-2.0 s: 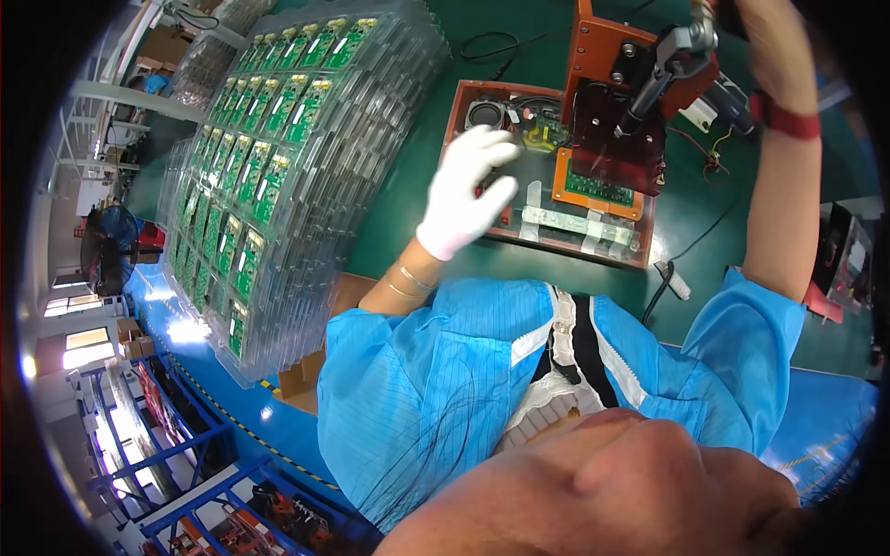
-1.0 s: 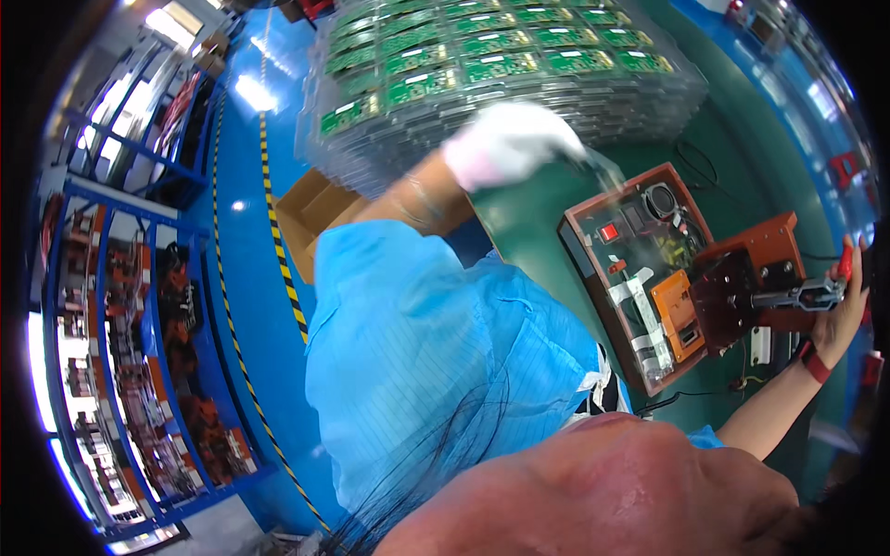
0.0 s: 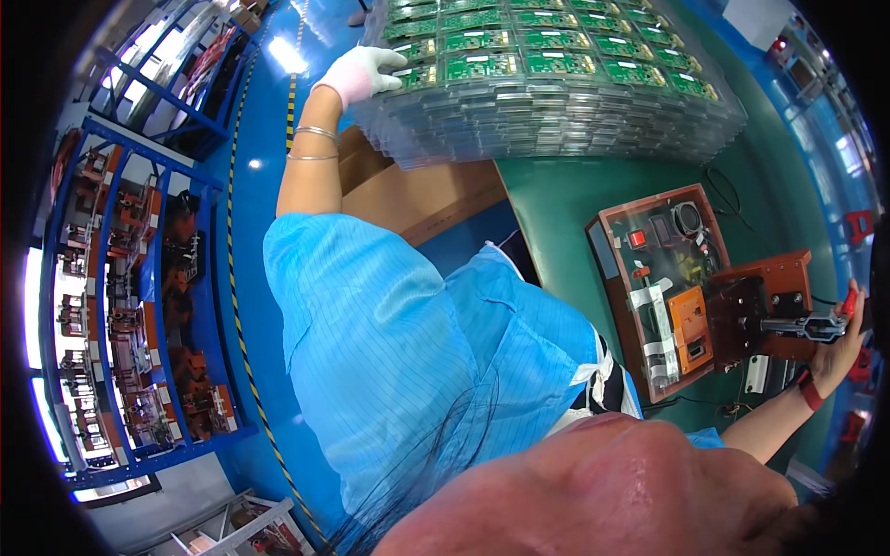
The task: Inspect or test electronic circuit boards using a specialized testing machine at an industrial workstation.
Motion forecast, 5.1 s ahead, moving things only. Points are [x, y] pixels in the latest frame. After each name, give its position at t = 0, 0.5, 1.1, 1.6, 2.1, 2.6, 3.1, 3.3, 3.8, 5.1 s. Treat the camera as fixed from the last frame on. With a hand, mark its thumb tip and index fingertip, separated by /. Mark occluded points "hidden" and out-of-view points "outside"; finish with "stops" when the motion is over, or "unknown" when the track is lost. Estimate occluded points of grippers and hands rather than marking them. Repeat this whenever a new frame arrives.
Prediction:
green circuit board: [412, 78] [419, 53] [667, 244] [683, 322] [683, 345] [677, 335] [674, 324] stops
toggle clamp lever with red handle: [848, 303] [842, 298] hidden hidden hidden hidden hidden hidden [764, 339] [738, 352]
black remote control: hidden hidden hidden hidden hidden hidden hidden hidden [749, 393] [663, 418]
left hand: [390, 79]/[395, 65] [391, 62]/[396, 50] [626, 238]/[649, 230] [663, 320]/[691, 327] [664, 335]/[684, 339] [669, 323]/[686, 328] [649, 322]/[670, 316] [643, 314]/[660, 309] [618, 210]/[643, 199] [628, 206]/[655, 199]
right hand: [850, 305]/[859, 283] [851, 298]/[856, 273] [862, 284]/[854, 283] [861, 283]/[851, 286] [860, 281]/[852, 282] [860, 285]/[851, 286] [862, 287]/[853, 288] [865, 285]/[861, 287] [741, 359]/[772, 344] [647, 402]/[675, 393]

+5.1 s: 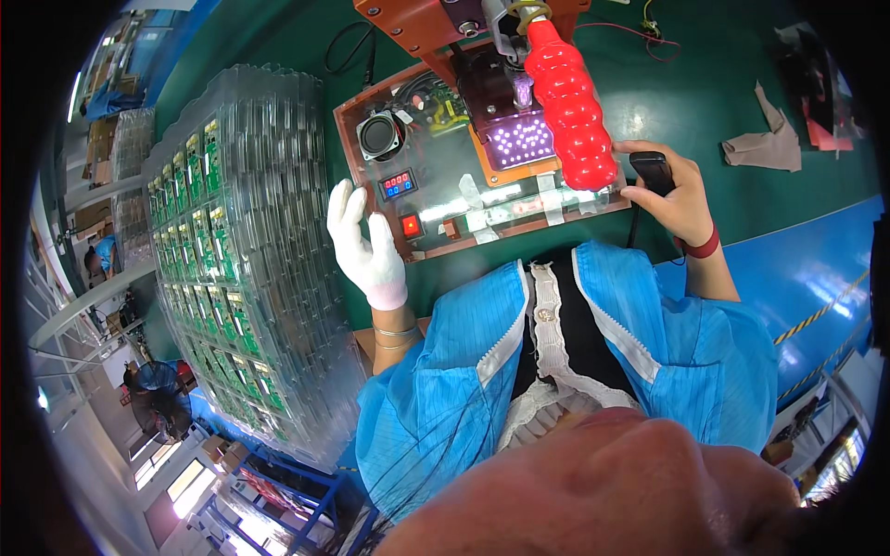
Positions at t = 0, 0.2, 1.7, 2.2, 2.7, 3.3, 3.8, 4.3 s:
black remote control: [652, 172] [652, 173] [633, 182] [654, 158] [661, 156] [656, 156] stops
right hand: [627, 192]/[622, 148] [627, 192]/[622, 148] [622, 190]/[613, 156] [633, 172]/[628, 146] [654, 156]/[641, 139] [650, 158]/[637, 142] [647, 156]/[636, 140] [643, 159]/[629, 145]

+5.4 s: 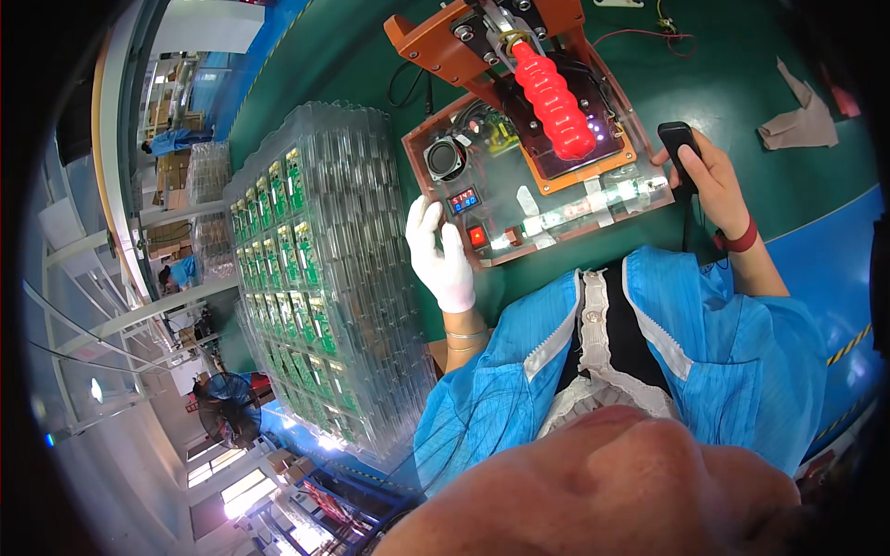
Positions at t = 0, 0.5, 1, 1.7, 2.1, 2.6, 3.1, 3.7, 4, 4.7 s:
toggle clamp lever with red handle: [552, 100] [552, 100] [552, 100] [552, 100] [552, 100] [552, 100] [552, 100] [544, 69] hidden hidden
black remote control: [681, 154] [688, 148] [699, 134] [700, 133] [698, 132] [705, 140] [703, 139] [607, 186] hidden hidden
right hand: [681, 147]/[661, 139] [694, 126]/[663, 121] [707, 120]/[681, 104] [697, 132]/[688, 99] [695, 134]/[684, 98] [702, 130]/[684, 104] [699, 127]/[680, 105] [536, 126]/[519, 103] outside outside

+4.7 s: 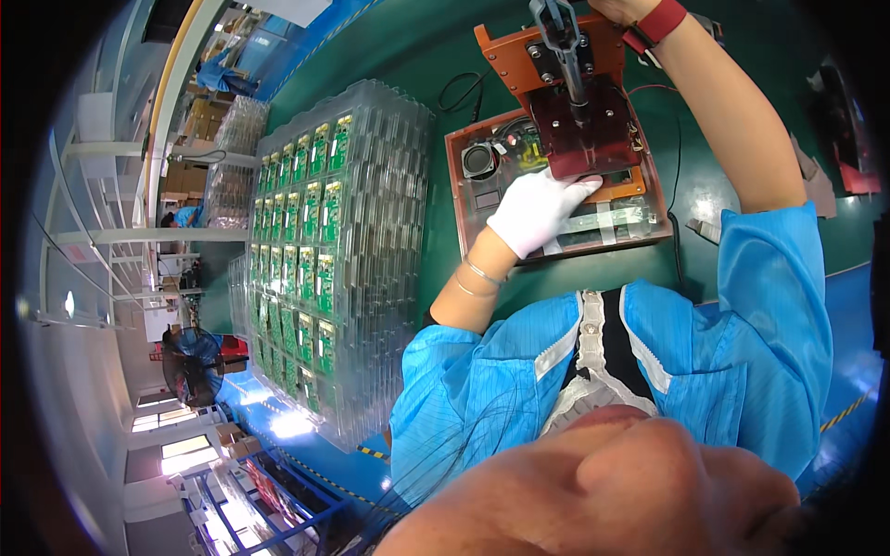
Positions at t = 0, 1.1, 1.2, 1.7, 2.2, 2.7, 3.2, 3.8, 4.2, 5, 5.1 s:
green circuit board: [577, 182] [326, 352] [292, 397] [327, 401] stops
green circuit board: [291, 374] [291, 374] [291, 374] [291, 374] [297, 362] [299, 339] [482, 207] [488, 181] [500, 196] [591, 184] [594, 185]
left hand: [580, 208]/[588, 183] [336, 353]/[326, 341] [301, 397]/[287, 389] [305, 395]/[298, 383] [299, 372]/[291, 357] [306, 357]/[291, 313] [497, 225]/[482, 176] [479, 194]/[456, 165] [484, 219]/[482, 178] [577, 201]/[576, 172] [581, 201]/[579, 171]

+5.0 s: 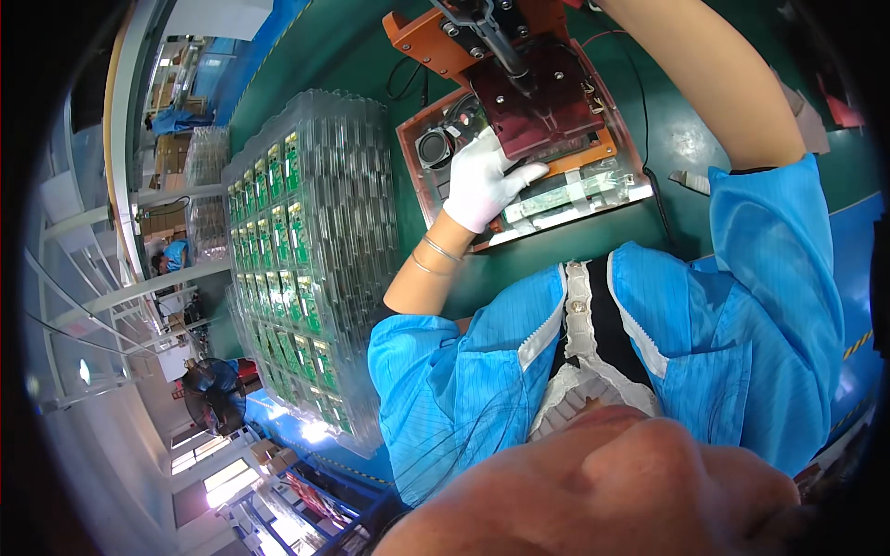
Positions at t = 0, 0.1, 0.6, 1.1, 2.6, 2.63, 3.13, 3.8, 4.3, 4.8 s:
green circuit board: [556, 150] [559, 151] [569, 146] [574, 144] [557, 140] stops
black remote control: hidden hidden hidden hidden [688, 117] [687, 122] [665, 161] [674, 138] stops
left hand: [544, 170]/[539, 140] [549, 170]/[541, 138] [560, 199]/[549, 145] [587, 209]/[561, 153] [457, 206]/[443, 169] [456, 204]/[441, 167] [446, 203]/[432, 171] [444, 205]/[430, 174] unknown
right hand: outside outside outside outside [666, 139]/[653, 98] [667, 144]/[654, 103] [648, 183]/[637, 141] [654, 149]/[647, 118] [671, 132]/[657, 120] [666, 136]/[655, 129]

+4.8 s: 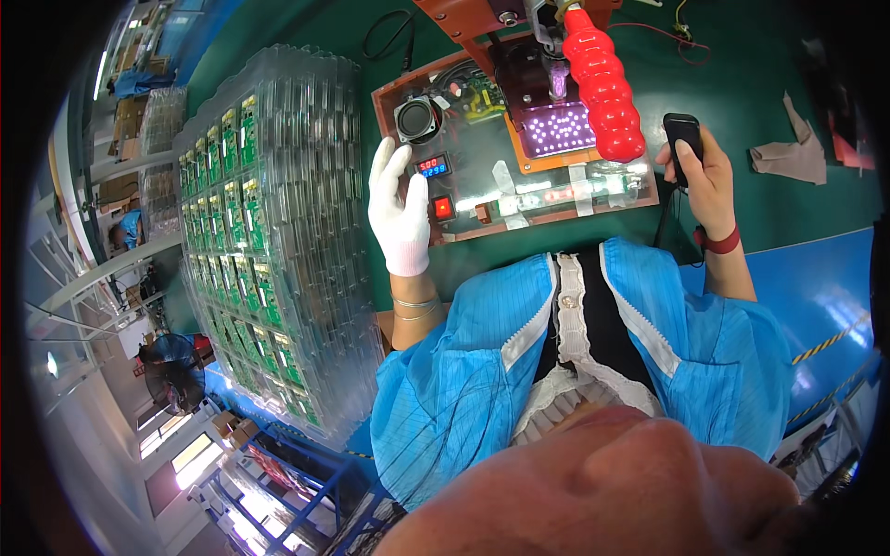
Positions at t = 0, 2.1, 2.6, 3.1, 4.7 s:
black remote control: [683, 147] [692, 136] [692, 138] [696, 121] [689, 122]
right hand: [677, 142]/[666, 131] [685, 135]/[671, 108] [688, 129]/[672, 105] [691, 128]/[685, 91] [683, 131]/[677, 93]

